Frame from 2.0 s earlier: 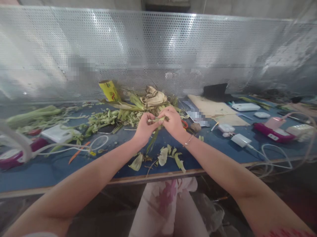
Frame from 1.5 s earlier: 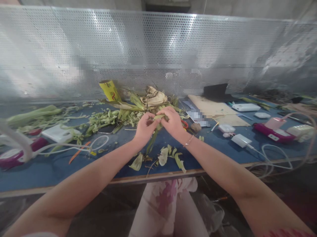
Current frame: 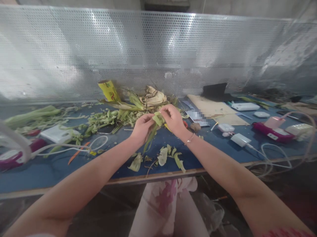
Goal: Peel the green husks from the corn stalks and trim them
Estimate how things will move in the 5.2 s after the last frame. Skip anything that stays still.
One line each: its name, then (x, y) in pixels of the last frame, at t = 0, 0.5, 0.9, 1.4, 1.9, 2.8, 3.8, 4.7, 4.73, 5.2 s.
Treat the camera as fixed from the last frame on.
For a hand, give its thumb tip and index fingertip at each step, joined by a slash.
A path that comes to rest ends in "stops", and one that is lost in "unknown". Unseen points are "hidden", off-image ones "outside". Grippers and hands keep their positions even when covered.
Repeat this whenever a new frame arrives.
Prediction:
left hand: (159, 119)/(156, 117) (158, 118)/(155, 117) (156, 118)/(153, 120) (157, 120)/(153, 120) (156, 121)/(151, 120) (154, 121)/(152, 121) (154, 122)/(151, 122) (153, 121)/(150, 120) (152, 120)/(150, 120) (149, 117)/(149, 118)
right hand: (162, 111)/(161, 113) (162, 112)/(161, 114) (160, 112)/(160, 114) (157, 116)/(156, 117) (155, 118)/(155, 113) (156, 120)/(152, 120) (154, 123)/(152, 123) (154, 125)/(152, 116) (154, 125)/(152, 116) (156, 121)/(156, 114)

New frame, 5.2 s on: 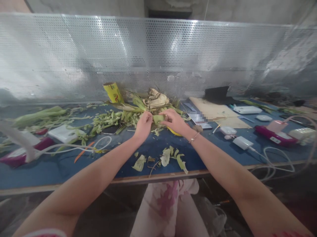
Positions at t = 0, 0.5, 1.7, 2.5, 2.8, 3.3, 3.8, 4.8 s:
right hand: (160, 122)/(159, 116) (160, 122)/(159, 116) (161, 119)/(161, 123) (159, 124)/(159, 118) (159, 123)/(159, 118) (160, 121)/(158, 120) (163, 118)/(161, 118) (162, 119)/(163, 113)

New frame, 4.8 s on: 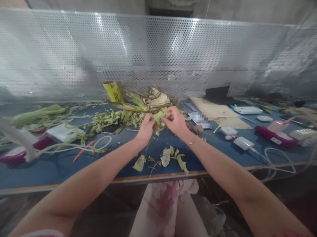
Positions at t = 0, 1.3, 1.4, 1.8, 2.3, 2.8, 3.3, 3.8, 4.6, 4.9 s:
right hand: (162, 118)/(164, 113) (165, 120)/(158, 113) (164, 120)/(158, 113) (164, 121)/(153, 116) (165, 121)/(156, 121) (166, 120)/(157, 120) (166, 121)/(158, 113) (168, 124)/(159, 112) (165, 118)/(164, 117) (165, 119)/(155, 120)

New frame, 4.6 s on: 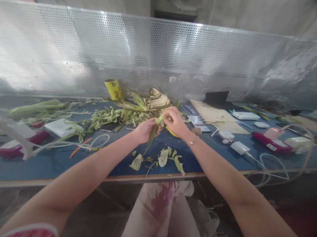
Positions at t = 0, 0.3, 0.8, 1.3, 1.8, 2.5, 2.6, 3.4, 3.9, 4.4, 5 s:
green corn husk piece: (157, 123) (157, 125) (157, 127) (157, 127) (153, 129) (156, 129) (156, 129) (153, 127) stops
left hand: (159, 123)/(159, 122) (158, 122)/(160, 121) (157, 123)/(158, 122) (157, 122)/(156, 122) (158, 123)/(161, 123) (157, 124)/(159, 121) (156, 124)/(157, 121) (151, 118)/(150, 121) (153, 118)/(152, 121) (154, 119)/(152, 122) (155, 121)/(154, 123)
right hand: (165, 119)/(163, 118) (165, 120)/(155, 120) (165, 121)/(155, 122) (162, 126)/(156, 123) (160, 125)/(156, 124) (160, 126)/(156, 127) (160, 126)/(157, 126) (157, 128)/(156, 130) (157, 128)/(156, 131) (156, 128)/(154, 128) (156, 128)/(152, 128)

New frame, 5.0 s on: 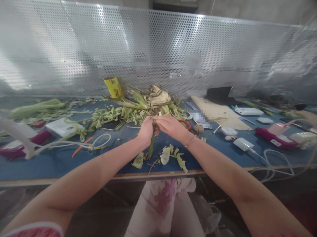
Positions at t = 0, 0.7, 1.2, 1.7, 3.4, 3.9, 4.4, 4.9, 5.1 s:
green corn husk piece: (155, 126) (154, 123) (154, 120) (156, 121) stops
right hand: (158, 126)/(153, 126) (156, 127)/(154, 133) (157, 122)/(158, 114) (166, 120)/(159, 120) (158, 121)/(153, 116) (160, 122)/(154, 114) (160, 126)/(154, 111) (162, 124)/(155, 111) (162, 124)/(154, 112)

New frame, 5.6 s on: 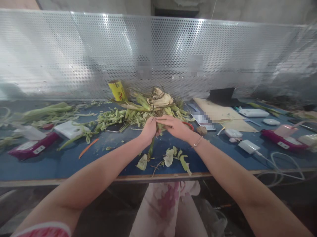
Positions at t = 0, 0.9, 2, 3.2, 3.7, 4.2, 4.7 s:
left hand: (158, 119)/(158, 122) (158, 122)/(158, 123) (159, 125)/(159, 124) (159, 124)/(158, 124) (159, 123)/(158, 123) (158, 120)/(155, 123) (155, 118)/(155, 122)
right hand: (164, 125)/(153, 122) (162, 127)/(154, 126) (166, 129)/(153, 126) (163, 128)/(156, 128) (164, 128)/(159, 129) (163, 127)/(159, 130) (159, 132)/(158, 134)

